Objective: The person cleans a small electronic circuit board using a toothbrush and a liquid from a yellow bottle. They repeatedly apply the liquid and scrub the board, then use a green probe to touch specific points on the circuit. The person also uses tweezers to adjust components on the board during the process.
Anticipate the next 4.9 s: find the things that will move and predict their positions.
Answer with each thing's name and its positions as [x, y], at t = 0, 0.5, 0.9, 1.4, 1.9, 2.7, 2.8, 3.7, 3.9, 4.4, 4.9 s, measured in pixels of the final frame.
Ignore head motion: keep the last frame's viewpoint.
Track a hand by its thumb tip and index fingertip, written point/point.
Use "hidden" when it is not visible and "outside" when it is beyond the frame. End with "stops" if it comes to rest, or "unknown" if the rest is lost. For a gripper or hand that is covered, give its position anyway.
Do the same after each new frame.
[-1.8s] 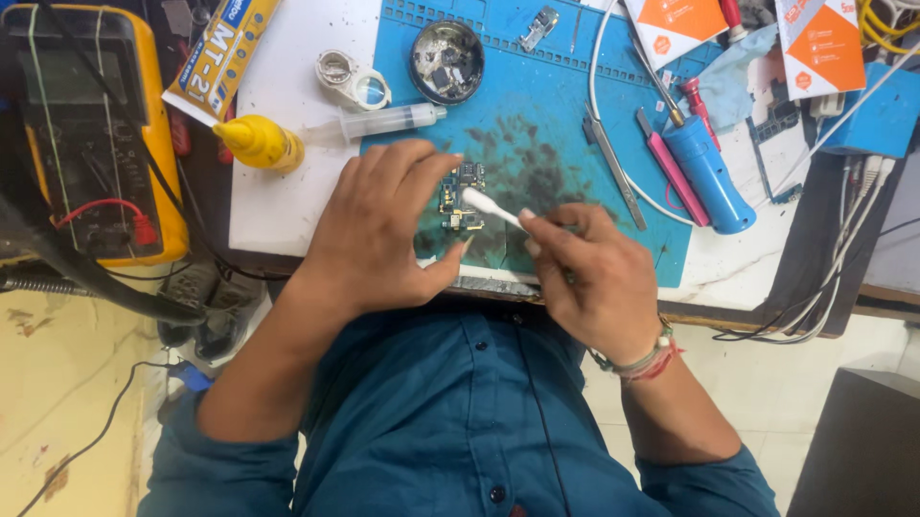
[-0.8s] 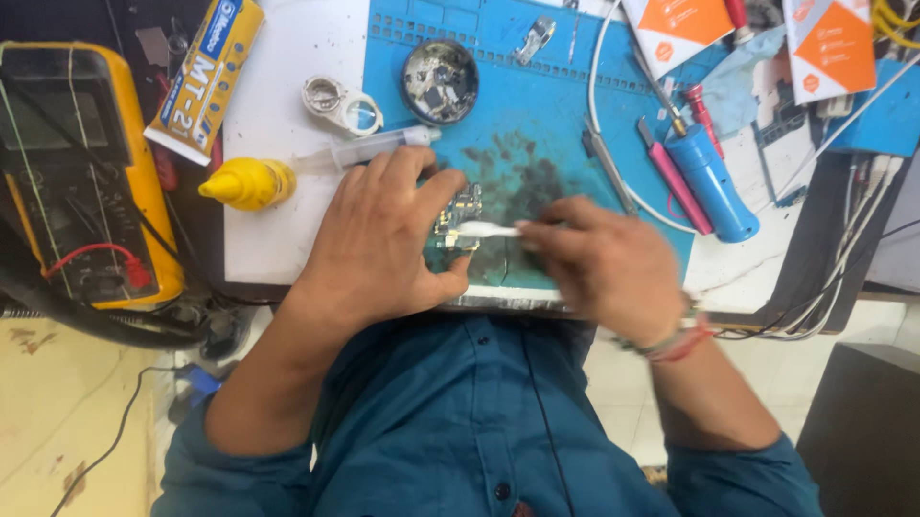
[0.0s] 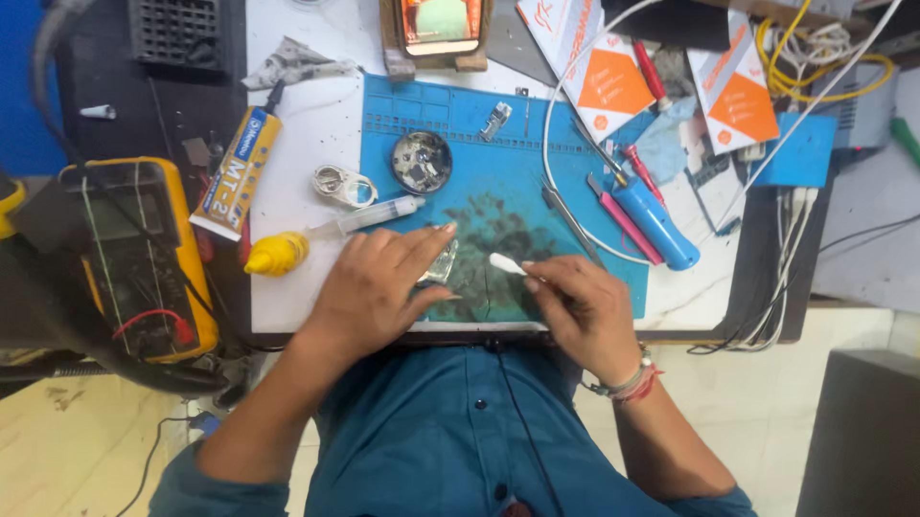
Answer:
white and red toothbrush: [561, 283] [564, 288] [540, 284] [540, 285] [545, 284] [534, 263] [526, 269] [540, 291] [518, 289] [527, 293] [521, 283]
left hand: [447, 298]/[448, 225] [451, 309]/[437, 243] [450, 310]/[442, 248] [449, 307]/[439, 246] [445, 309]/[434, 238] [445, 309]/[432, 244] [443, 308]/[431, 243] [446, 306]/[435, 245] [449, 305]/[436, 243] [446, 306]/[430, 237] [443, 303]/[432, 215]
right hand: [537, 285]/[529, 269] [523, 285]/[525, 275] [493, 290]/[501, 281] [482, 288]/[494, 283] [500, 274]/[510, 271] [477, 255]/[492, 257] [478, 257]/[491, 257] [477, 290]/[490, 287] [468, 288]/[484, 286] stops

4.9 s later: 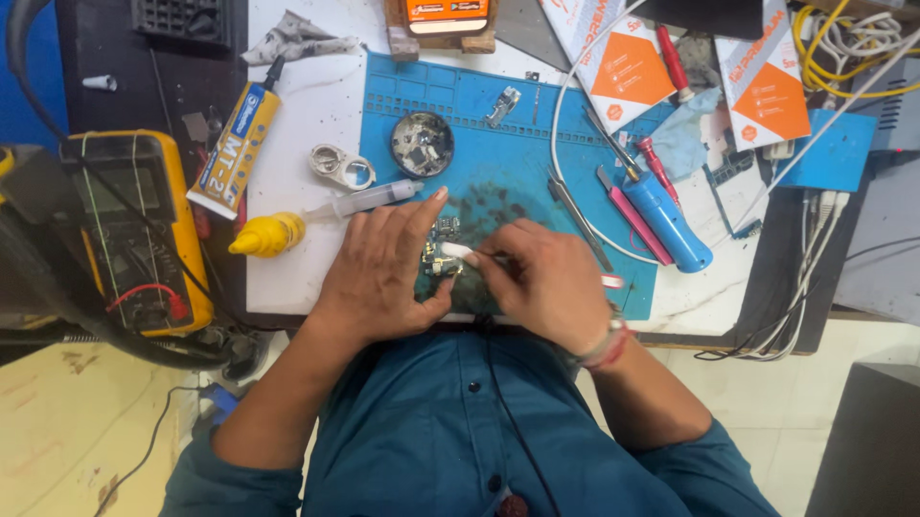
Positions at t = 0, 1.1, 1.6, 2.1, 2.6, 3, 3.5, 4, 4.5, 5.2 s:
small circuit board: [444, 246] [456, 241] [459, 240] [457, 238] [457, 240] [457, 238] [458, 236] [457, 236] [457, 238] [466, 246]
white and red toothbrush: [530, 266] [528, 257] [524, 269] [531, 272] [529, 270] [543, 276] stops
left hand: [447, 283]/[438, 190] [448, 278]/[432, 180] [451, 278]/[433, 181] [453, 280]/[441, 184] [455, 280]/[443, 186] [453, 278]/[441, 187] [451, 277]/[443, 186] [451, 278]/[444, 190] [453, 277]/[451, 194] [452, 281]/[449, 212]
right hand: [474, 269]/[491, 266] [476, 243]/[491, 242] [476, 252]/[491, 254] [481, 266]/[498, 267] [481, 263]/[496, 263] [483, 269]/[502, 269] [485, 269]/[505, 270] [484, 268]/[505, 271] [484, 269]/[508, 272] [520, 258]/[528, 255]

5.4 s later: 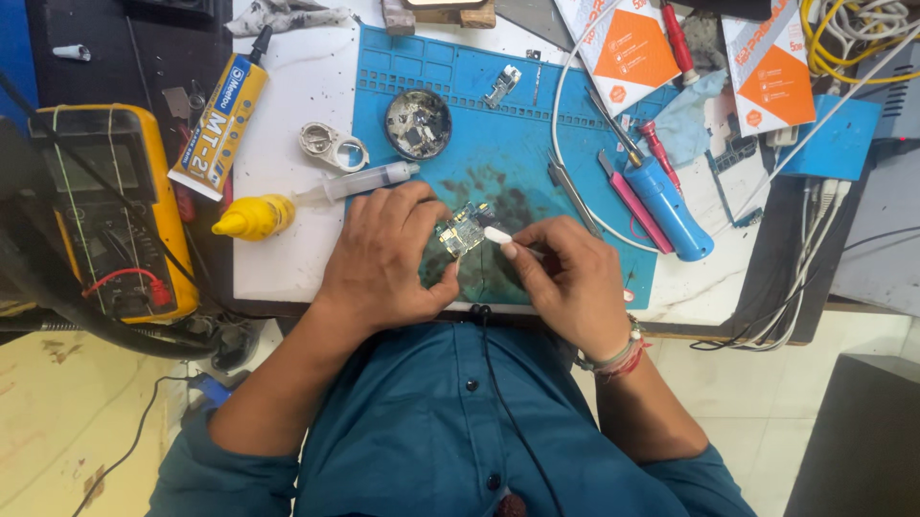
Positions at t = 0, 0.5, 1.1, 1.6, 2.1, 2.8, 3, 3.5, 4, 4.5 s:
white and red toothbrush: [556, 266] [533, 272] [532, 270] [576, 259] [622, 205] stops
metal tweezers: [575, 200] [575, 200] [575, 200] [575, 200] [584, 204] [518, 219] [515, 218] [516, 222] [535, 236] [537, 248]
clear syringe with white label: [355, 184] [355, 184] [355, 184] [355, 184] [356, 183] [381, 203] [380, 204] [377, 208] [372, 199] [379, 215]
yellow squeeze bottle: [254, 217] [254, 217] [254, 217] [254, 217] [230, 227] [245, 231] stops
left hand: [451, 270]/[443, 210] [453, 268]/[443, 211] [453, 271]/[442, 209] [452, 270]/[442, 209] [397, 204]/[373, 159] [406, 211]/[408, 190] [409, 212]/[411, 194] [407, 214]/[412, 197] [411, 212]/[407, 188] [422, 221]/[404, 182]
right hand: [512, 247]/[522, 244] [478, 256]/[491, 256] [475, 251]/[491, 252] [526, 234]/[537, 231] [575, 203]/[584, 199] [491, 221]/[495, 210] [490, 223]/[494, 211] [493, 225]/[496, 217] [517, 240]/[525, 228] [526, 254]/[521, 248]

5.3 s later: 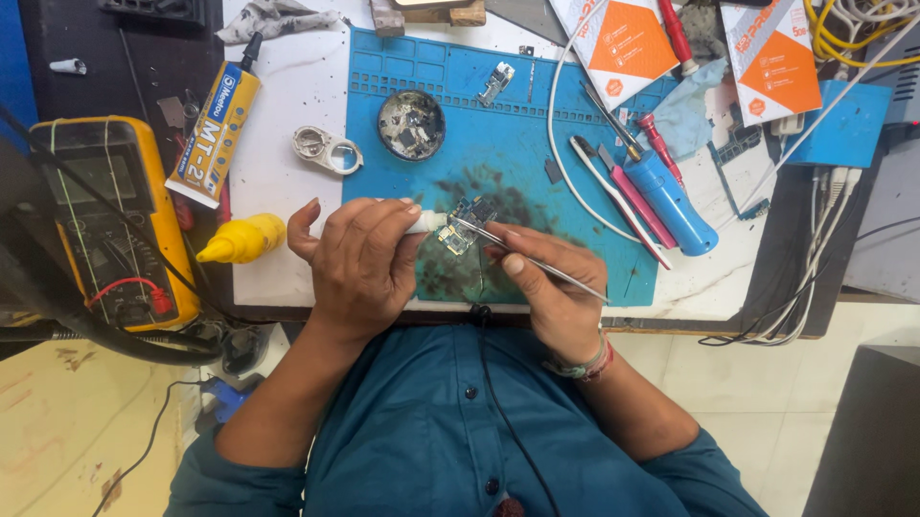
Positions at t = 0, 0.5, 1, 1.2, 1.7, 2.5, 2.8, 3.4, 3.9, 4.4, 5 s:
metal tweezers: [529, 258] [535, 252] [549, 249] [550, 262] [530, 275] stops
clear syringe with white label: [382, 225] [385, 227] [357, 203] [348, 190] stops
left hand: [420, 230]/[412, 210] [421, 234]/[417, 214] [393, 207]/[381, 181] [431, 238]/[421, 212] [454, 264]/[439, 224] stops
right hand: [512, 263]/[508, 236] [512, 254]/[506, 231] [526, 248]/[524, 225] [523, 257]/[524, 236] [501, 265]/[504, 251] [501, 265]/[503, 254] [502, 265]/[504, 255] [503, 267]/[504, 254] [496, 271]/[495, 256] [503, 267]/[502, 254] [504, 268]/[504, 253]

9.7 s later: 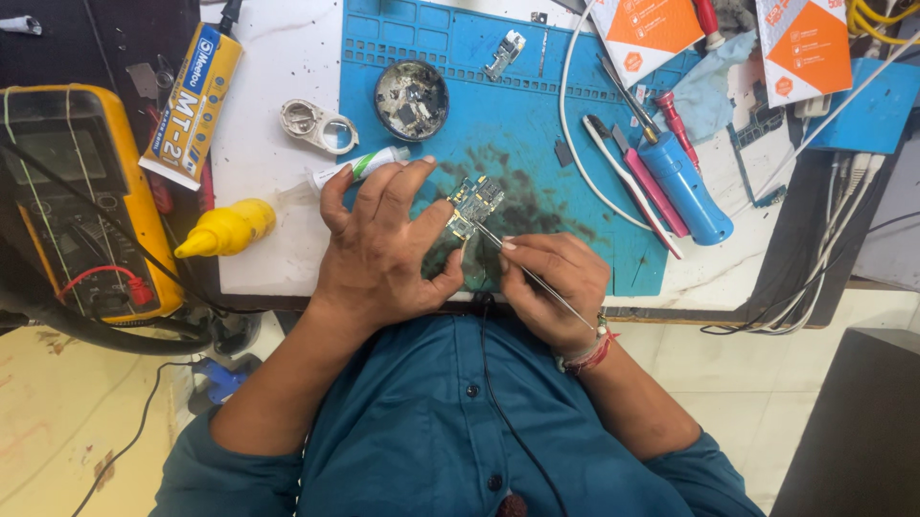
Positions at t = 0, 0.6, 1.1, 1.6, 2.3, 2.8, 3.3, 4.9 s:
small circuit board: [473, 207] [474, 206] hidden hidden [474, 207] [474, 206] [474, 207] [481, 225]
metal tweezers: [535, 276] [531, 274] [531, 276] [533, 276] [531, 277] [534, 276] [532, 276] [578, 186]
right hand: [506, 259]/[509, 246] [505, 260]/[509, 247] [504, 261]/[507, 247] [502, 260]/[507, 245] [503, 260]/[507, 247] [505, 260]/[510, 247] [505, 259]/[508, 246] [831, 233]/outside

